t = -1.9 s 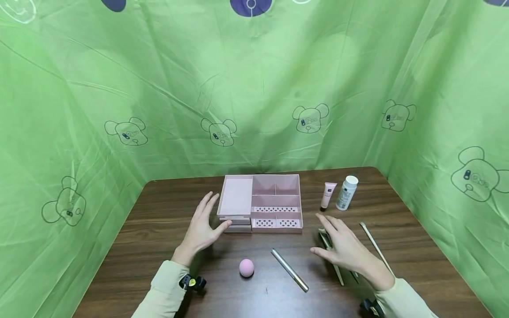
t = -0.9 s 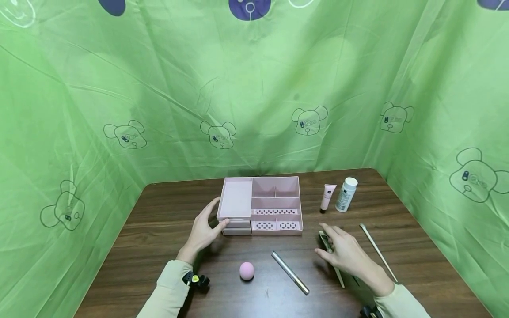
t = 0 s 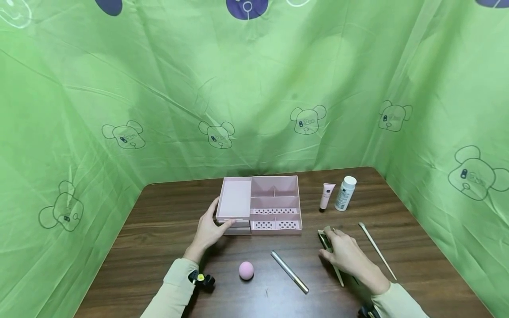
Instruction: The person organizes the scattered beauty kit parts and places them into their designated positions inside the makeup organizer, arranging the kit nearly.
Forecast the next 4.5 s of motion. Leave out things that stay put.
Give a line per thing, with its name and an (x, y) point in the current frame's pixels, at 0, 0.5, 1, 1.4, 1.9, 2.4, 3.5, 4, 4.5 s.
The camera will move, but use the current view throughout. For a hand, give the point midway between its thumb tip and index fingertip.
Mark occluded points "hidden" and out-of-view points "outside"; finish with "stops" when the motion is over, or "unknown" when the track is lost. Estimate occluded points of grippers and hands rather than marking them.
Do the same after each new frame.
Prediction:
small cream-handled makeup brush with dark ferrule: (332, 259) (332, 259) (330, 259) (328, 257) (320, 248) (312, 241) (283, 225) (273, 220) (264, 216)
right hand: (322, 244) (322, 245) (323, 246) (321, 243) (314, 236) (305, 228) (279, 213) (269, 207) (260, 205)

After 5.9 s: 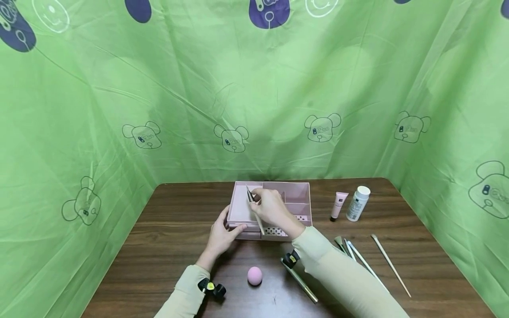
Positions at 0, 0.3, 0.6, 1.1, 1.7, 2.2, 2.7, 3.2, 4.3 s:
small cream-handled makeup brush with dark ferrule: (255, 211) (252, 210) (249, 209) (245, 205) (241, 203) (240, 201) stops
right hand: (248, 199) (246, 197) (243, 197) (241, 194) (238, 192) (238, 191) stops

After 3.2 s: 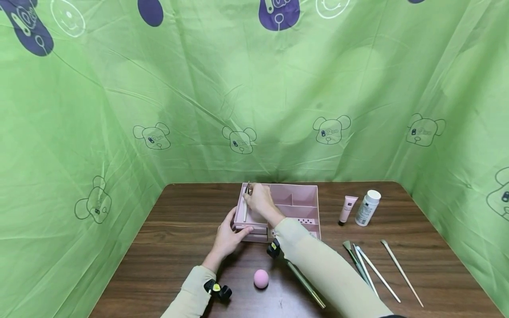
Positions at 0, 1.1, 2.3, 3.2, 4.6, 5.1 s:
right hand: (245, 191) (244, 190) (252, 193) (267, 202) (316, 227) (337, 235)

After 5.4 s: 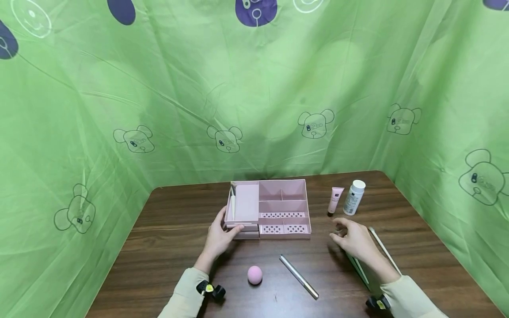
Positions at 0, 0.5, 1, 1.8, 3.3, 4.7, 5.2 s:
green-handled makeup brush: (354, 263) (354, 263) (354, 263) (355, 272) (328, 257) (280, 222) (268, 211)
right hand: (332, 230) (338, 235) (338, 242) (341, 246) (313, 221) (270, 193) (260, 189)

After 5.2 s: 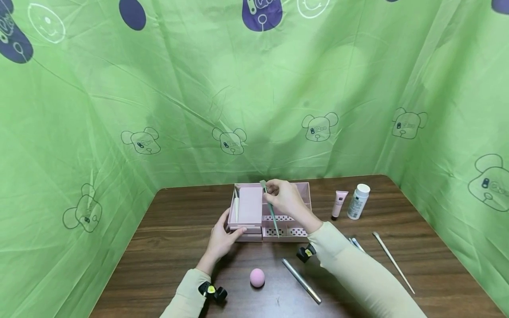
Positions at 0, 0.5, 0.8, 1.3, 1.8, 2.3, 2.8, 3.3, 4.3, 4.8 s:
green-handled makeup brush: (271, 209) (264, 206) (261, 205) (257, 207) (254, 205) (249, 206) (247, 207) (244, 209) stops
right hand: (263, 191) (256, 187) (254, 187) (250, 186) (247, 187) (244, 188) (242, 189) (241, 190) (248, 190) (253, 190)

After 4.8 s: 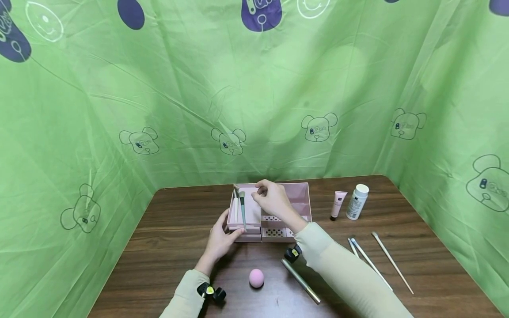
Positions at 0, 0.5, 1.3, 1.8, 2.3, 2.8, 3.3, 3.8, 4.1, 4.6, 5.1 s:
right hand: (253, 191) (259, 193) (279, 199) (288, 200) (297, 202) (308, 208) (317, 213) (328, 219) (336, 223) (349, 227) (365, 229)

